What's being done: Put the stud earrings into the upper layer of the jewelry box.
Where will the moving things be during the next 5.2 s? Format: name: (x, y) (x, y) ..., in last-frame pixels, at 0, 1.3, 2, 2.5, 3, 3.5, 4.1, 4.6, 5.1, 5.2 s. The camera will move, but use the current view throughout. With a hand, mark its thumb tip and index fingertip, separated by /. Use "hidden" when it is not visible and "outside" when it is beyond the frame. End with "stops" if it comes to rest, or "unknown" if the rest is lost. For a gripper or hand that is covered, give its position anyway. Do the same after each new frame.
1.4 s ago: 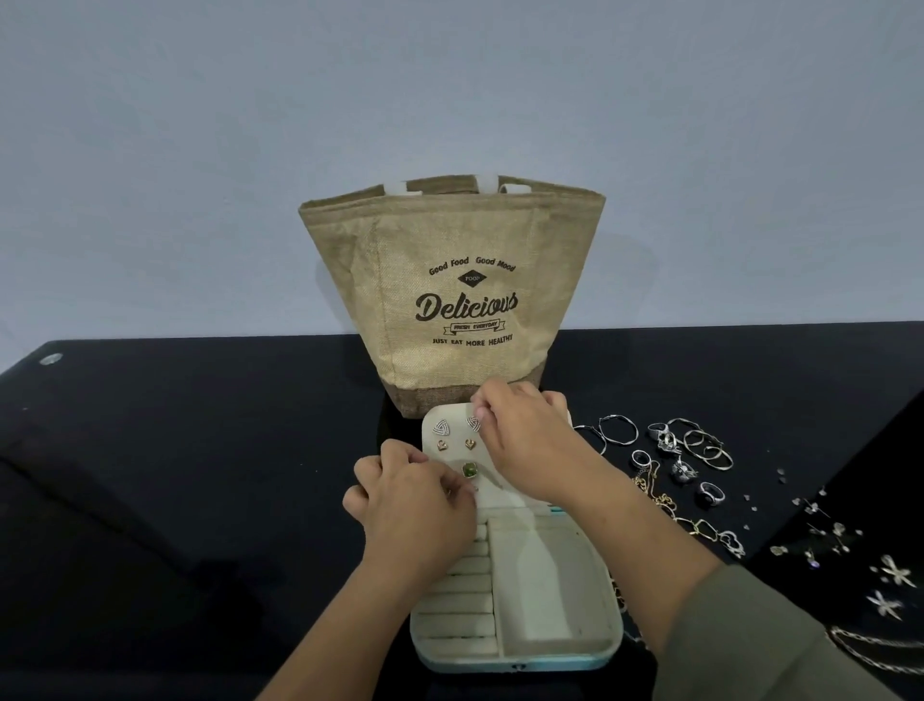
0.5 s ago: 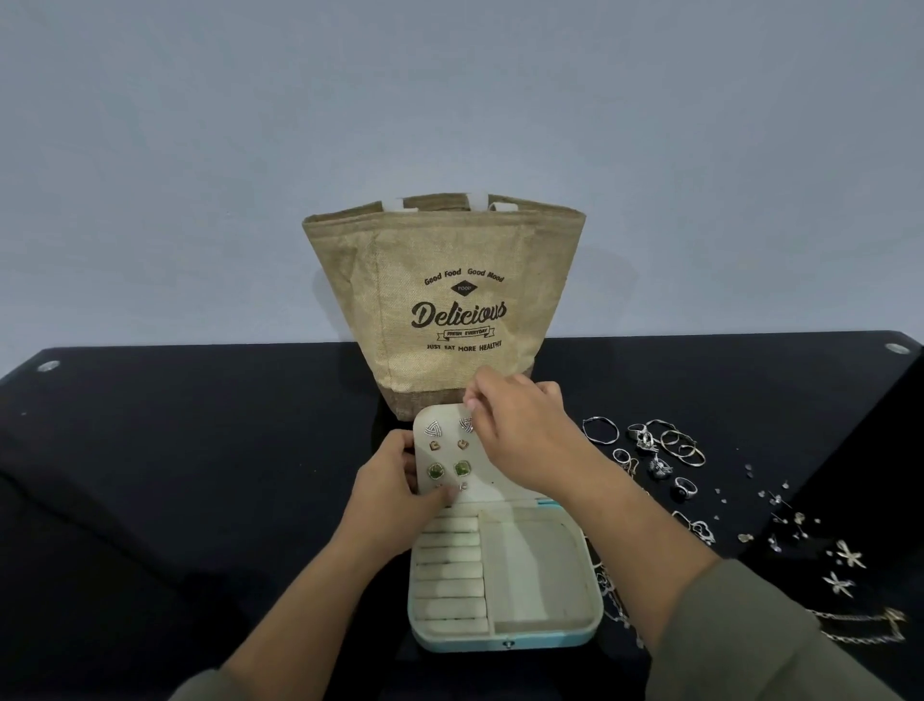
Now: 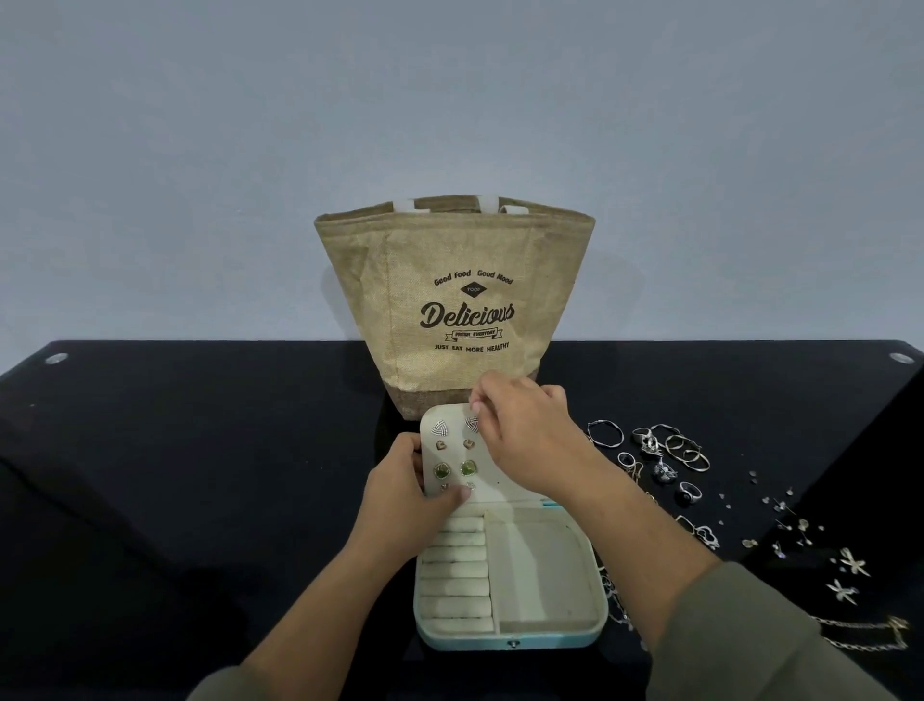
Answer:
white perforated earring panel: (489, 454) (501, 521) (498, 527) (499, 529) (497, 528) stops
left hand: (468, 491)/(443, 450) (432, 509)/(423, 510) (441, 507)/(423, 511) (441, 506)/(423, 510) (441, 506)/(423, 510) (436, 505)/(423, 511) (431, 510)/(423, 511) (433, 505)/(425, 509) (444, 508)/(460, 505) (448, 507)/(462, 506)
right hand: (479, 399)/(476, 407) (469, 462)/(470, 480) (466, 487)/(467, 499) (471, 486)/(474, 498) (470, 488)/(472, 498) (468, 496)/(472, 499) (472, 493)/(465, 500) (485, 489)/(472, 491) (479, 495)/(469, 502) (481, 493)/(471, 501)

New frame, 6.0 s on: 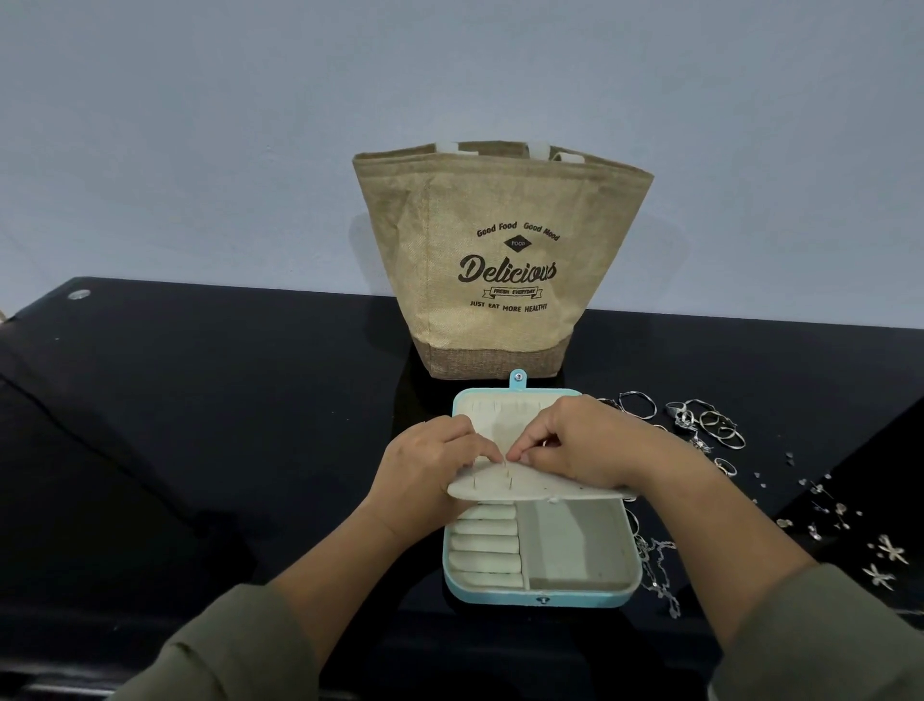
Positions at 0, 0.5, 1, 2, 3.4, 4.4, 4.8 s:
white perforated earring panel: (536, 483) (537, 482) (538, 486) (539, 482) (524, 428) stops
left hand: (482, 456)/(497, 463) (479, 461)/(497, 464) (479, 462)/(501, 462) (485, 463)/(497, 468) (459, 431)/(458, 402) (469, 437)/(468, 400) (471, 430)/(473, 409)
right hand: (518, 452)/(501, 462) (520, 452)/(505, 457) (515, 461)/(498, 465) (517, 443)/(516, 469) (526, 469)/(523, 450) (544, 468)/(530, 460) (546, 457)/(527, 448)

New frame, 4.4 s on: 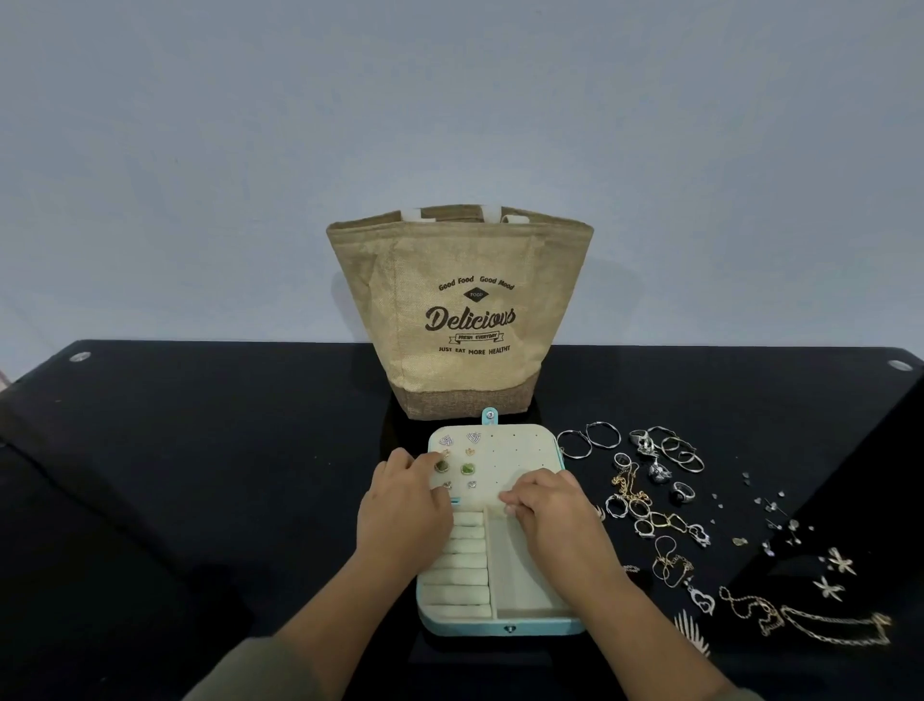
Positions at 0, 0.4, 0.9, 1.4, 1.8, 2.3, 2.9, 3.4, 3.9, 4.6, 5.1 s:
left hand: (439, 474)/(439, 440) (441, 468)/(444, 447) (453, 456)/(460, 444) (662, 481)/(671, 465) (780, 520)/(797, 500) (804, 501)/(814, 502) (819, 518)/(810, 515) (732, 477)/(739, 483) (530, 462)/(538, 474) (487, 433)/(486, 442) (489, 426)/(487, 435)
right hand: (511, 500)/(498, 494) (511, 490)/(495, 482) (515, 491)/(498, 482) (675, 501)/(661, 495) (819, 536)/(796, 521) (841, 522)/(816, 507) (814, 522)/(806, 524) (745, 489)/(743, 493) (550, 467)/(550, 471) (504, 416)/(503, 422) (507, 403)/(506, 412)

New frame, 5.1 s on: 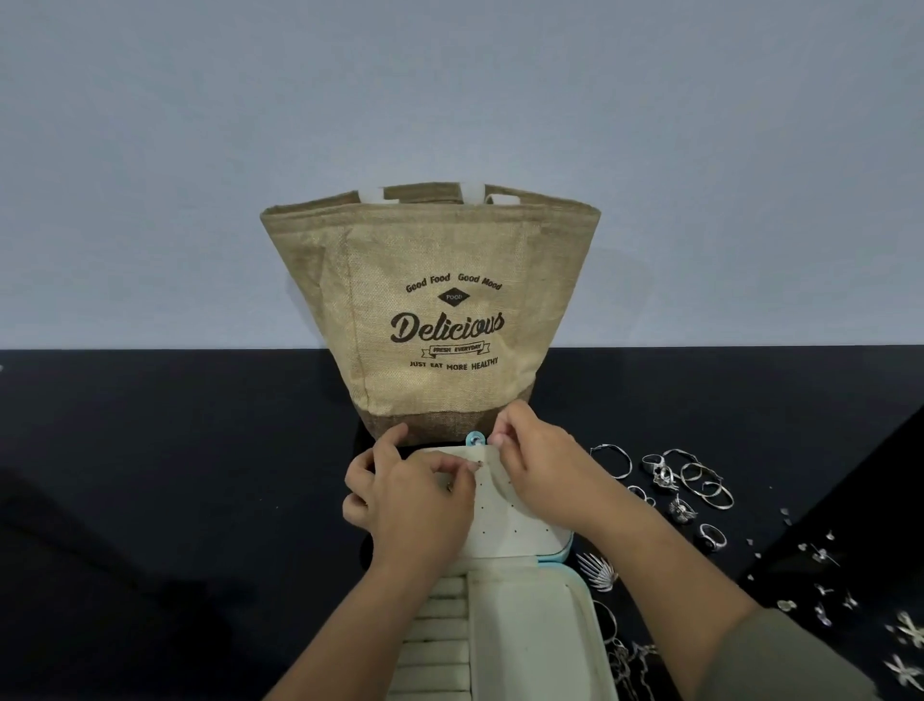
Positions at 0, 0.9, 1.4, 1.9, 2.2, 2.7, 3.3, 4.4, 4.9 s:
white perforated earring panel: (485, 503) (489, 502) (488, 498) (485, 508) (492, 541) (490, 604) stops
small gold stud earring: (478, 465) (484, 456) (483, 454) (485, 467) (490, 509) hidden hidden hidden hidden
left hand: (473, 460)/(470, 472) (478, 458)/(466, 472) (478, 449)/(453, 422) (485, 475)/(452, 447) (482, 524)/(443, 508) (475, 587)/(438, 593) (473, 586)/(439, 599) (482, 598)/(481, 581) (484, 590)/(482, 579)
right hand: (495, 433)/(494, 445) (502, 430)/(503, 436) (503, 426)/(502, 432) (510, 422)/(507, 434) (494, 471)/(497, 483) (497, 567)/(495, 581) (490, 579)/(491, 599) (510, 618)/(494, 591) (510, 598)/(496, 577)

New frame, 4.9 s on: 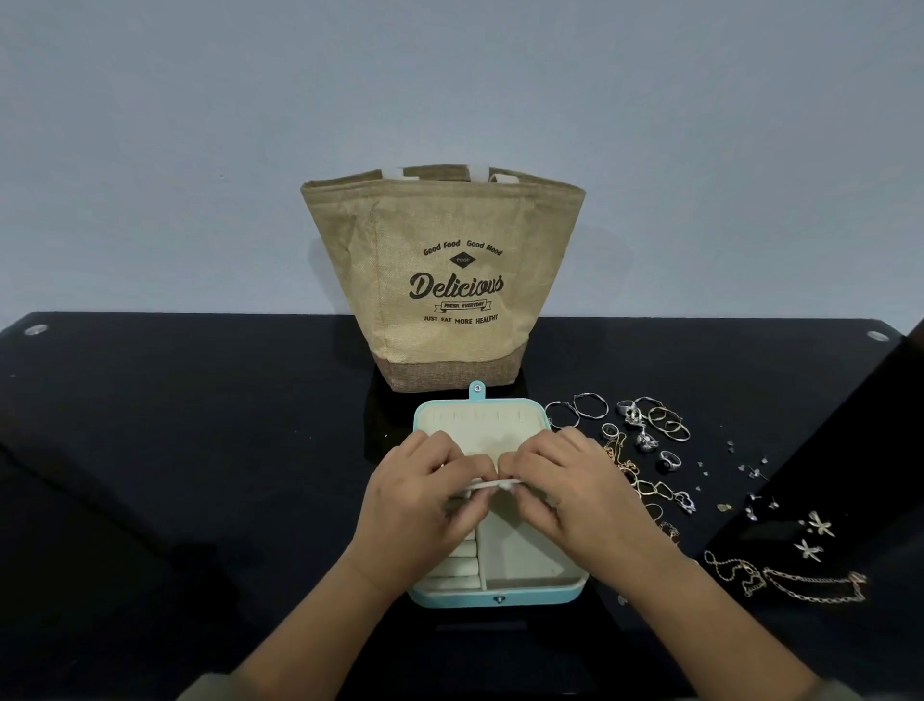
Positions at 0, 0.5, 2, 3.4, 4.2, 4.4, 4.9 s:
white perforated earring panel: (495, 484) (494, 468) (484, 434) stops
small gold stud earring: (725, 507) (725, 507) (725, 507) hidden hidden (732, 475) (707, 456)
left hand: (488, 475)/(487, 468) (492, 467)/(480, 453) (471, 412)/(459, 365) (748, 485)/(742, 486) (731, 479)/(733, 473) (735, 472)/(732, 468) (703, 463)/(708, 466)
right hand: (508, 481)/(497, 466) (504, 461)/(503, 458) (516, 399)/(504, 377) (809, 491)/(782, 478) (741, 452)/(731, 442) (735, 444)/(728, 444) (704, 445)/(704, 452)

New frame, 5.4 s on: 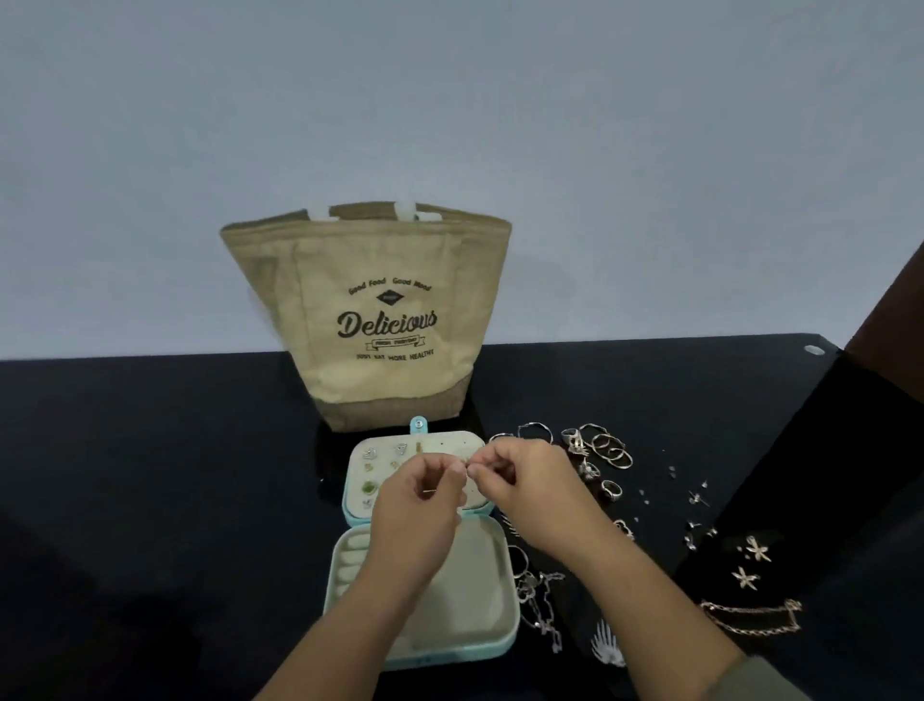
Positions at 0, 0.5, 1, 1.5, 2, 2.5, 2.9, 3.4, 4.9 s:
white perforated earring panel: (416, 471) (416, 471) (424, 479) (420, 466) (421, 464) (422, 464) (421, 463) (421, 464) (422, 522)
small gold stud earring: (466, 465) (395, 478) (420, 452) (408, 450) (407, 450) (409, 450) (408, 449) hidden hidden
left hand: (456, 464)/(466, 471) (406, 480)/(409, 495) (389, 440)/(403, 425) (407, 460)/(398, 412) (414, 457)/(397, 411) (419, 453)/(399, 409) (431, 452)/(399, 405) (424, 455)/(400, 410) (408, 509)/(358, 523)
right hand: (470, 466)/(466, 473) (409, 475)/(405, 489) (430, 448)/(427, 461) (423, 449)/(417, 461) (424, 448)/(420, 452) (445, 438)/(434, 442) (428, 447)/(427, 461) (409, 457)/(401, 463) (419, 487)/(424, 490)

